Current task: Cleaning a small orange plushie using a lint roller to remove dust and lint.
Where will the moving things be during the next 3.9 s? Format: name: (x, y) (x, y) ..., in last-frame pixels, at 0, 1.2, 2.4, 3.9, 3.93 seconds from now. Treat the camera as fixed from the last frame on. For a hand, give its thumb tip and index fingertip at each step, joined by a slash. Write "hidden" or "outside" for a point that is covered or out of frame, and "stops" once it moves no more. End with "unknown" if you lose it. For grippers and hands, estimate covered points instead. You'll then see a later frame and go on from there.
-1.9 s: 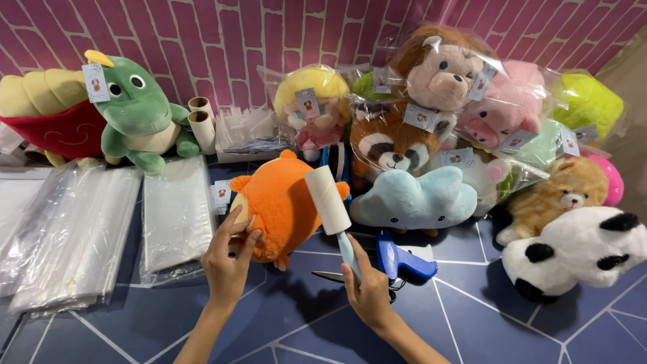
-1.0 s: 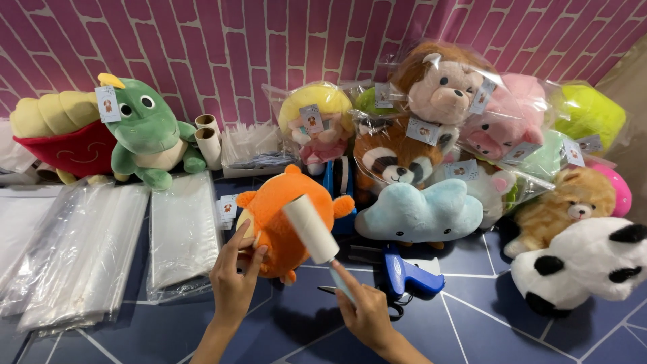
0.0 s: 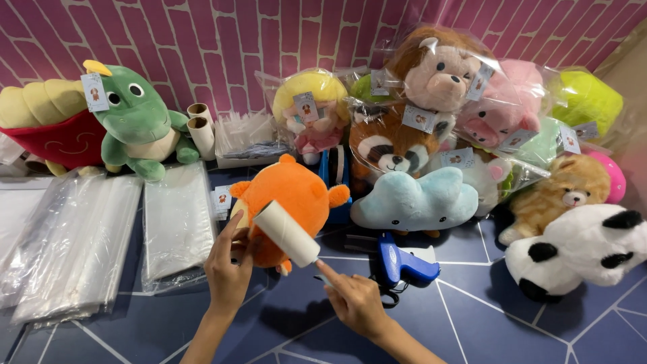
white lint roller with light blue handle: (301, 250) (334, 220) (334, 219) (328, 232) (319, 237)
left hand: (253, 241)/(240, 216) (256, 239)/(239, 215) (264, 243)/(246, 217) (248, 236)/(227, 207) (250, 236)/(229, 208)
right hand: (328, 285)/(322, 264) (346, 267)/(348, 243) (349, 269)/(352, 243) (339, 277)/(343, 255) (336, 281)/(340, 258)

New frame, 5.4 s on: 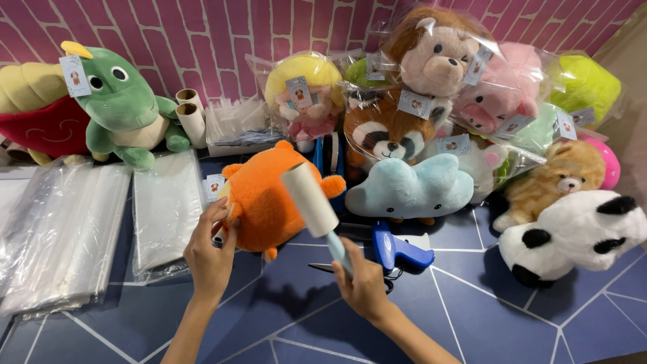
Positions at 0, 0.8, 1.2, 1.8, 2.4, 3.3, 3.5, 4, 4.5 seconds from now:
orange dog plushie: (271, 198) (272, 199) (273, 199) (273, 199) (270, 220) (264, 206) (269, 205) stops
white lint roller with light blue handle: (319, 218) (311, 220) (286, 239) (304, 224) (309, 217) (321, 213) (299, 228) (285, 243) (279, 253)
left hand: (237, 221)/(224, 201) (235, 224)/(224, 204) (244, 228)/(228, 207) (236, 232)/(242, 219) (216, 222)/(221, 213) (263, 245)/(232, 220) (255, 232)/(242, 233) (238, 227)/(231, 225) (226, 222)/(223, 227)
right hand: (335, 263)/(338, 241) (330, 264)/(332, 237) (320, 273)/(320, 246) (328, 263)/(330, 237) (332, 264)/(333, 238) (336, 263)/(338, 237) (324, 268)/(325, 241) (315, 279)/(314, 250) (313, 285)/(310, 256)

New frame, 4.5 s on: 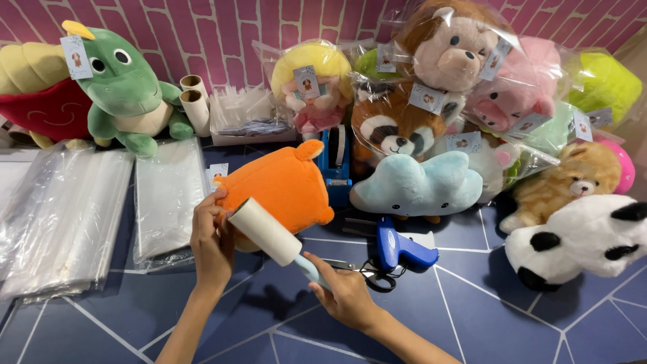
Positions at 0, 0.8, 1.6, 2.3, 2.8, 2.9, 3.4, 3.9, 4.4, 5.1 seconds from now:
orange dog plushie: (275, 196) (268, 196) (266, 190) (259, 187) (262, 189) (267, 191) (273, 195) stops
white lint roller with light blue handle: (282, 247) (328, 209) (294, 238) (331, 206) (336, 201) (305, 230) (302, 233) (326, 213) (344, 197) (311, 218)
left hand: (228, 213)/(225, 218) (222, 206)/(224, 216) (212, 203)/(213, 215) (206, 203)/(209, 212) (209, 204)/(211, 213) (213, 205)/(215, 215) (223, 208)/(225, 215) stops
right hand: (315, 280)/(313, 250) (337, 261)/(340, 235) (323, 269)/(322, 243) (343, 253)/(346, 227) (346, 252)/(350, 225) (331, 266)/(331, 240) (329, 270)/(328, 243) (341, 259)/(343, 232) (354, 248)/(356, 223) (338, 258)/(340, 230)

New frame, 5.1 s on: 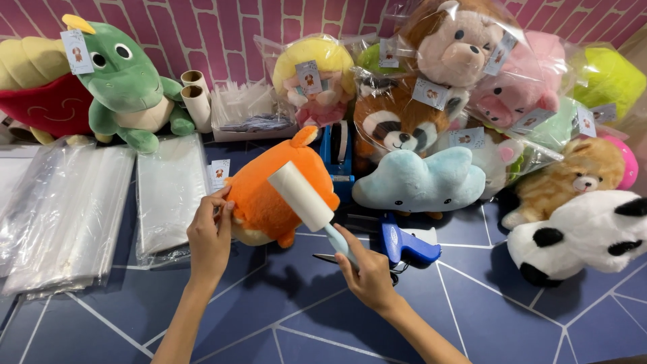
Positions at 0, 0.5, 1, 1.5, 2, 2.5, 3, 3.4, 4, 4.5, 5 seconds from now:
white lint roller with light blue handle: (314, 213) (313, 215) (295, 234) (293, 238) (306, 225) (314, 221) (345, 188) (349, 188) (333, 194) (347, 188) (317, 211)
left hand: (230, 204)/(230, 211) (233, 206)/(231, 211) (232, 206)/(229, 210) (232, 205)/(230, 211) (233, 206)/(229, 210) (230, 204)/(232, 213) (228, 204)/(226, 211) (220, 199)/(219, 208) (224, 198)/(223, 208) (234, 200)/(226, 214) (208, 221)/(216, 189)
right hand: (342, 253)/(343, 226) (337, 255)/(338, 229) (330, 263)/(329, 238) (327, 265)/(328, 241) (333, 260)/(332, 236) (335, 258)/(336, 234) (356, 238)/(360, 214) (359, 236)/(361, 211) (350, 240)/(353, 214) (355, 238)/(356, 215) (338, 251)/(341, 224)

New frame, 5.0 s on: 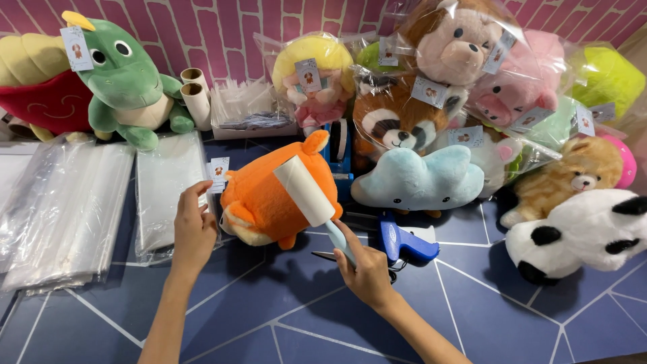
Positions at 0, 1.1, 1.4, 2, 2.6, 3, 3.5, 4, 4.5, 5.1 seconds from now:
orange dog plushie: (279, 193) (276, 192) (276, 190) (272, 186) (282, 180) (283, 181) (285, 181) (286, 179) (282, 178) (276, 176)
white lint roller with light blue handle: (315, 208) (334, 211) (340, 193) (338, 202) (322, 209) (321, 207) (339, 198) (312, 221) (340, 195) (313, 215)
left hand: (207, 218)/(215, 186) (262, 218)/(252, 204) (254, 214)/(253, 205) (254, 212)/(260, 210) (264, 217)/(271, 219) (266, 219)/(274, 225) (274, 224)/(278, 231) (273, 224)/(275, 232) (270, 219)/(275, 218) (267, 218)/(271, 218)
right hand: (336, 249)/(339, 222) (351, 255)/(355, 226) (359, 240)/(362, 215) (356, 246)/(358, 219) (351, 246)/(350, 222) (350, 245)/(349, 221) (359, 244)/(361, 218) (346, 251)/(346, 227) (358, 241)/(359, 217) (341, 252)/(341, 225)

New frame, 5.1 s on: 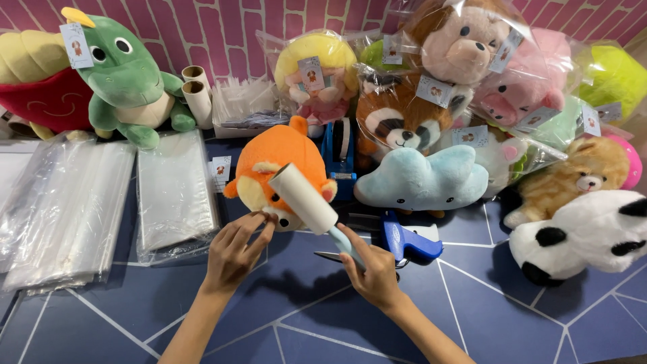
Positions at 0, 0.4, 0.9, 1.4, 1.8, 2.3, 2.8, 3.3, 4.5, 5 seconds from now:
white lint roller with light blue handle: (317, 215) (328, 202) (342, 196) (316, 216) (313, 219) (329, 202) (338, 201) (322, 218) (312, 220) (320, 212)
right hand: (345, 253)/(346, 225) (349, 247)/(350, 221) (354, 246)/(356, 220) (341, 254)/(343, 227) (339, 256)/(341, 229) (345, 247)/(347, 228) (346, 249)/(350, 232) (338, 257)/(341, 240) (331, 260)/(337, 240) (336, 254)/(341, 235)

